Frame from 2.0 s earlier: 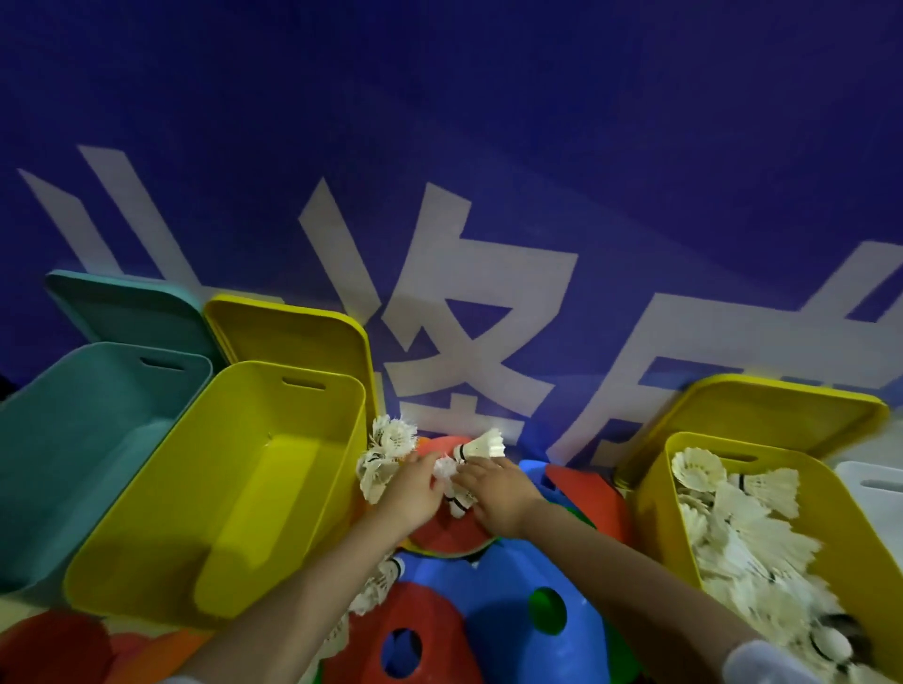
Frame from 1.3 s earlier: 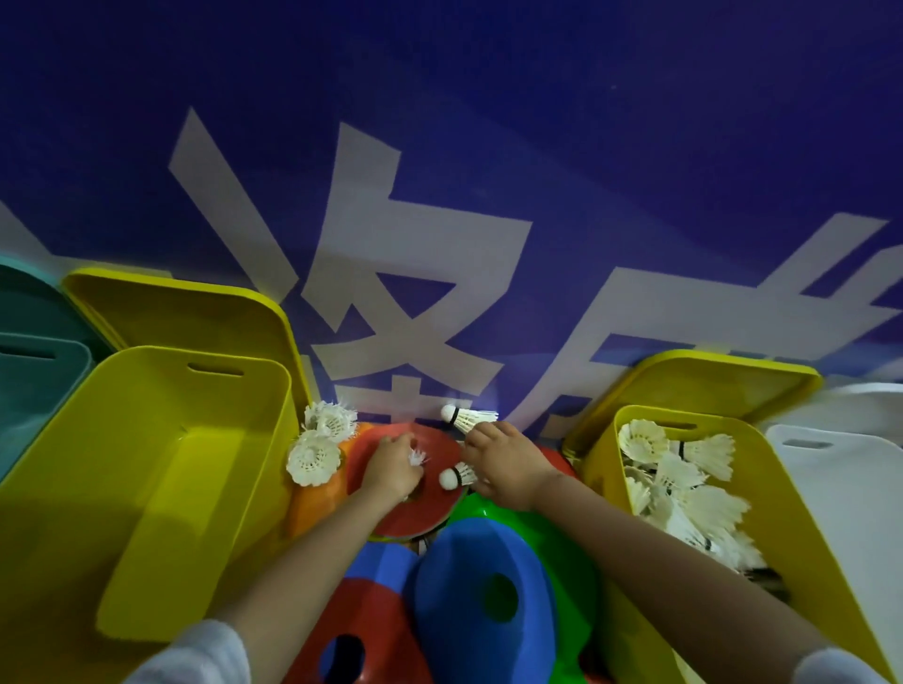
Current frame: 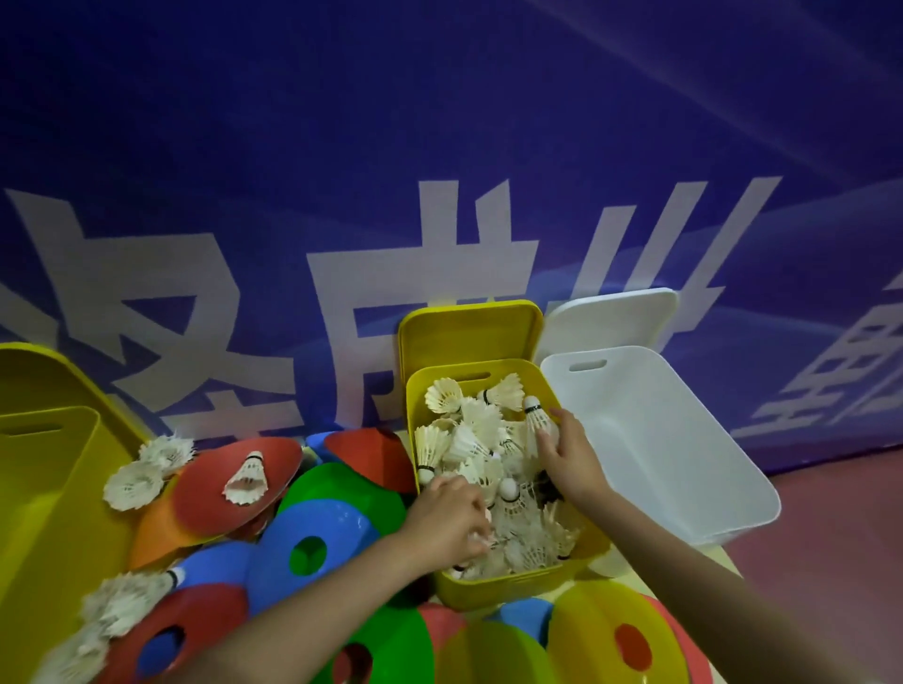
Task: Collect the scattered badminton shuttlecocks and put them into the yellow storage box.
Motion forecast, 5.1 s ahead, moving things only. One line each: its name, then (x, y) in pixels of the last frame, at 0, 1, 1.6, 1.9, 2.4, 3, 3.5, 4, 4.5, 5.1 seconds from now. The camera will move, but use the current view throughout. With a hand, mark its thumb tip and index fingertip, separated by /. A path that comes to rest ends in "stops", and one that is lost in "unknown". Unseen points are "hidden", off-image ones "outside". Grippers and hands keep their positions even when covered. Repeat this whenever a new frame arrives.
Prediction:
white shuttlecock: (481, 526) (465, 516) (465, 516) (465, 516) (465, 516) (465, 516) hidden hidden hidden hidden
white shuttlecock: (247, 479) (247, 479) (247, 479) (231, 468) (234, 451) (456, 422) (550, 440) (548, 447) (530, 477) hidden
white shuttlecock: (134, 485) (134, 485) (144, 478) (149, 474) (158, 468) (352, 461) (498, 518) (493, 516) (456, 519) (456, 519)
left hand: (494, 538)/(490, 523) (345, 456)/(341, 426) (172, 495)/(161, 446) (164, 485)/(160, 457) (174, 463)/(157, 448) (360, 460)/(353, 437) (512, 522)/(499, 477) (523, 538)/(521, 503) (420, 471)/(412, 441) (346, 503)/(350, 477)
right hand: (538, 428)/(550, 408) (447, 419)/(453, 398) (238, 461)/(252, 449) (220, 477)/(242, 468) (227, 469)/(246, 447) (448, 435)/(464, 406) (540, 455)/(546, 422) (538, 469)/(546, 426) (523, 480)/(517, 463) (480, 453)/(478, 435)

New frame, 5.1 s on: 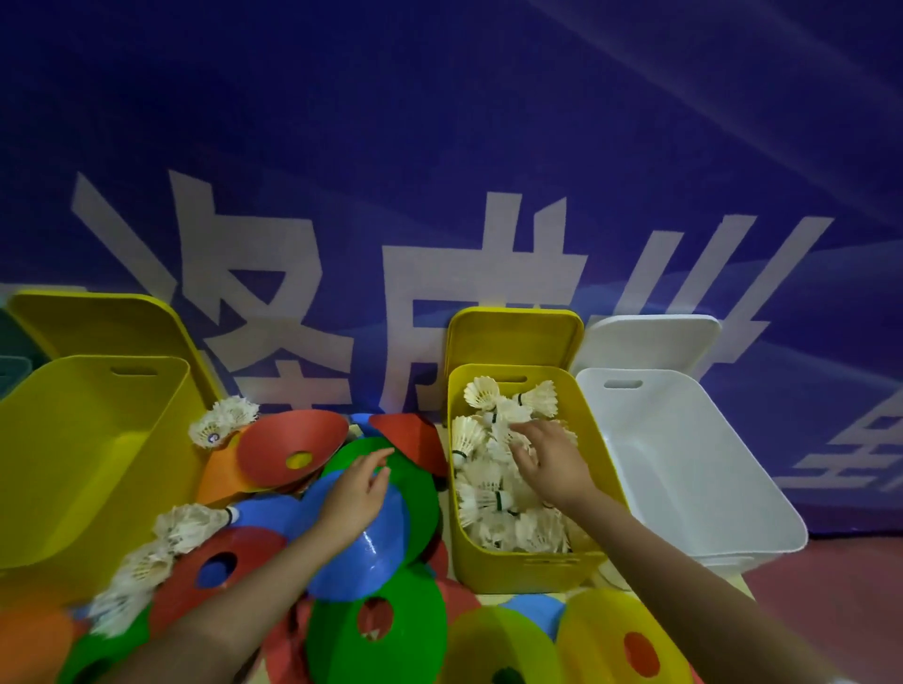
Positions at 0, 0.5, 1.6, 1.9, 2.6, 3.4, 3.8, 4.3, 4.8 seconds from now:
white shuttlecock: (199, 523) (210, 520) (183, 510) (191, 501) (341, 491) (521, 513) hidden hidden hidden
white shuttlecock: (213, 429) (213, 429) (211, 427) (223, 412) (464, 418) (566, 468) (568, 438) (508, 409) hidden
left hand: (385, 471)/(391, 449) (214, 529)/(193, 491) (173, 504)/(170, 491) (184, 501)/(173, 494) (337, 501)/(335, 483) (529, 510)/(528, 496) (487, 458)/(481, 444) (421, 486)/(425, 475) (394, 489)/(409, 483)
right hand: (511, 442)/(511, 428) (299, 453)/(301, 446) (204, 437)/(209, 408) (225, 417)/(232, 392) (458, 418)/(471, 407) (564, 469)/(572, 449) (567, 440)/(572, 419) (476, 441)/(478, 431) (455, 410)/(454, 393)

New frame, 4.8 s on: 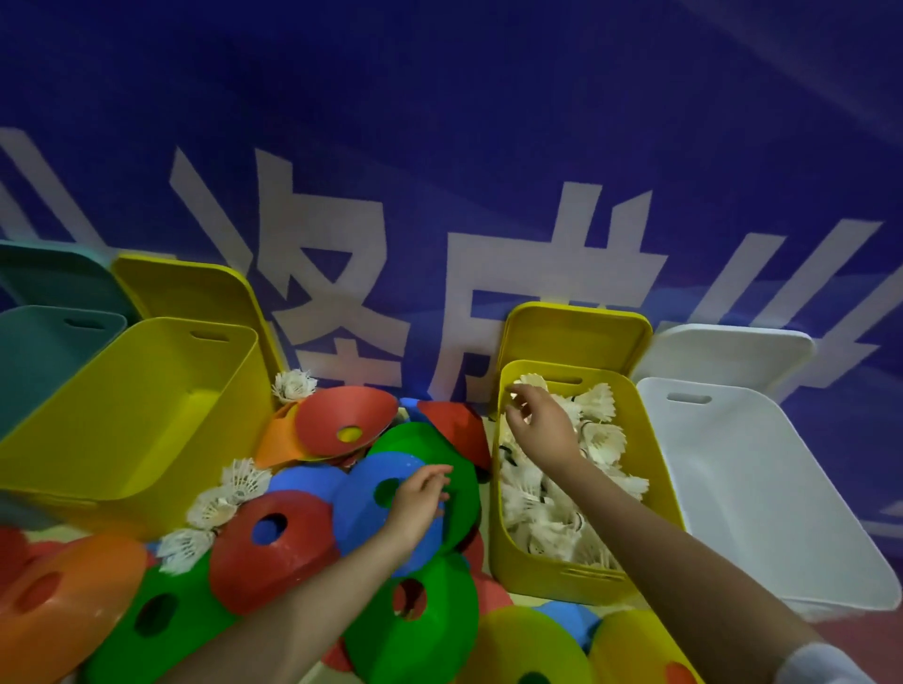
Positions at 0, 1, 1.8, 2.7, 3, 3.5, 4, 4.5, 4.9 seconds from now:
white shuttlecock: (293, 386) (288, 386) (304, 370) (314, 453) (340, 448) (439, 433) (606, 454) (617, 462) (579, 402)
white shuttlecock: (213, 508) hidden hidden (197, 528) (201, 539) (244, 487) (503, 470) (558, 490) (562, 492)
left hand: (438, 477)/(454, 473) (260, 467)/(250, 444) (243, 496)/(248, 479) (214, 524)/(191, 533) (215, 543)/(200, 520) (252, 497)/(248, 470) (513, 482)/(509, 456) (559, 483)/(553, 465) (548, 453)/(541, 437)
right hand: (507, 406)/(507, 388) (286, 390)/(288, 360) (294, 377)/(302, 358) (300, 466)/(313, 445) (325, 460)/(336, 440) (426, 439)/(436, 425) (599, 462)/(610, 447) (623, 475)/(629, 453) (579, 401)/(582, 394)

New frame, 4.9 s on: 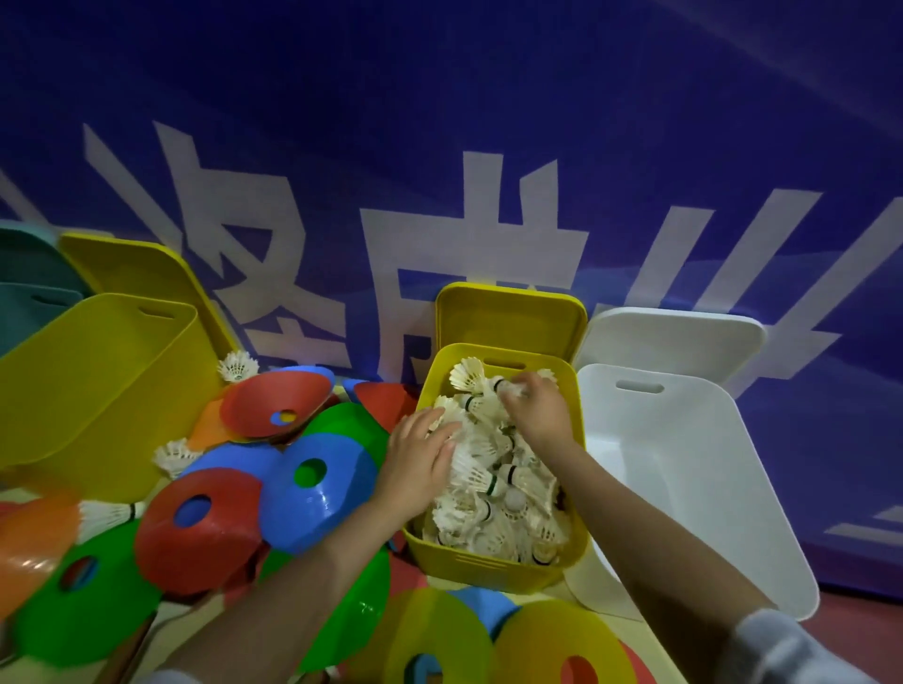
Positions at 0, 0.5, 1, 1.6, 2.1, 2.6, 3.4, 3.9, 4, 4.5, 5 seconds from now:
white shuttlecock: (176, 457) (176, 457) (176, 457) (165, 450) (154, 445) (223, 474) (243, 473) (261, 410) (297, 400) (554, 419) hidden
white shuttlecock: (107, 518) (107, 518) (107, 518) (114, 518) (116, 519) (110, 508) (131, 534) (177, 442) (218, 437) (430, 401) (470, 410)
left hand: (452, 439)/(459, 422) (411, 433)/(413, 405) (232, 466)/(255, 440) (83, 536)/(96, 492) (79, 526)/(101, 498) (60, 515)/(75, 487) (99, 545)/(125, 516) (166, 448)/(161, 442) (209, 441)/(202, 438) (430, 409)/(428, 388) (463, 399)/(472, 391)
right hand: (502, 387)/(512, 380) (523, 410)/(541, 392) (326, 391)/(328, 381) (149, 483)/(152, 456) (155, 441)/(147, 424) (212, 481)/(227, 458) (241, 487)/(250, 468) (239, 429)/(253, 406) (275, 418)/(289, 395) (536, 431)/(553, 407) (507, 449)/(516, 432)

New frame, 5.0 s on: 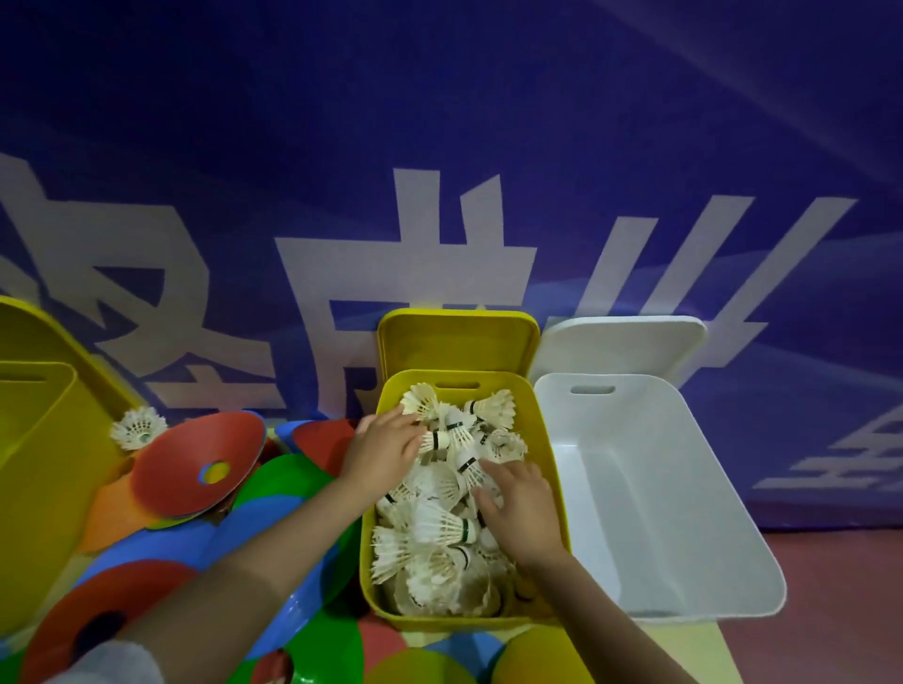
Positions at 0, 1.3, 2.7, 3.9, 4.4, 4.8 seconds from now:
white shuttlecock: (138, 429) (138, 428) (365, 421) (449, 460) (392, 465) (394, 481)
left hand: (421, 433)/(429, 421) (19, 463)/(30, 435) (163, 484)/(195, 445) (364, 511)/(363, 484) stops
right hand: (476, 486)/(481, 461) (110, 465)/(129, 434) (323, 441)/(355, 412) (435, 481)/(451, 465) (375, 479)/(392, 447) (387, 483)/(393, 465)

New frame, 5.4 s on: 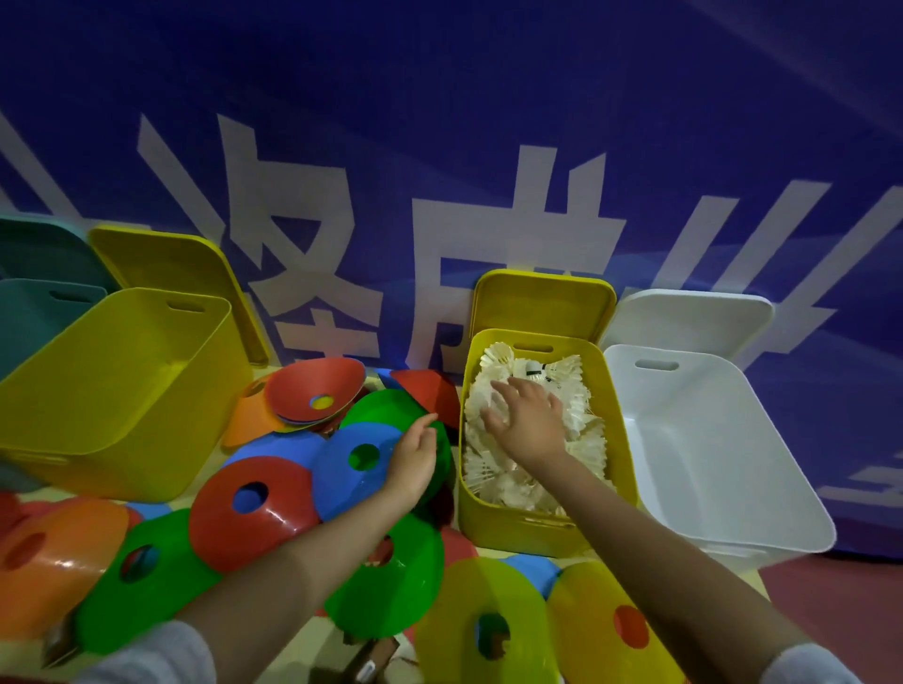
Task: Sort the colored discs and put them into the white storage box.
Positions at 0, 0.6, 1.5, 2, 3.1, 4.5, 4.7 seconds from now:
blue disc cone: (361, 468) (361, 468) (346, 466) (297, 431) (243, 515) (322, 396) (388, 389)
nested green and orange disc cones: (382, 568) (382, 568) (382, 568) (382, 568) (379, 547) (449, 420) (541, 408)
left hand: (428, 427)/(437, 413) (324, 466)/(328, 443) (304, 447)/(318, 437) (235, 418)/(243, 406) (178, 516)/(181, 472) (253, 407)/(249, 366) (321, 393)/(319, 351)
right hand: (484, 405)/(494, 382) (408, 434)/(409, 413) (329, 494)/(363, 440) (348, 411)/(338, 410) (316, 613)/(339, 534) (493, 394)/(496, 395) (601, 413)/(609, 401)

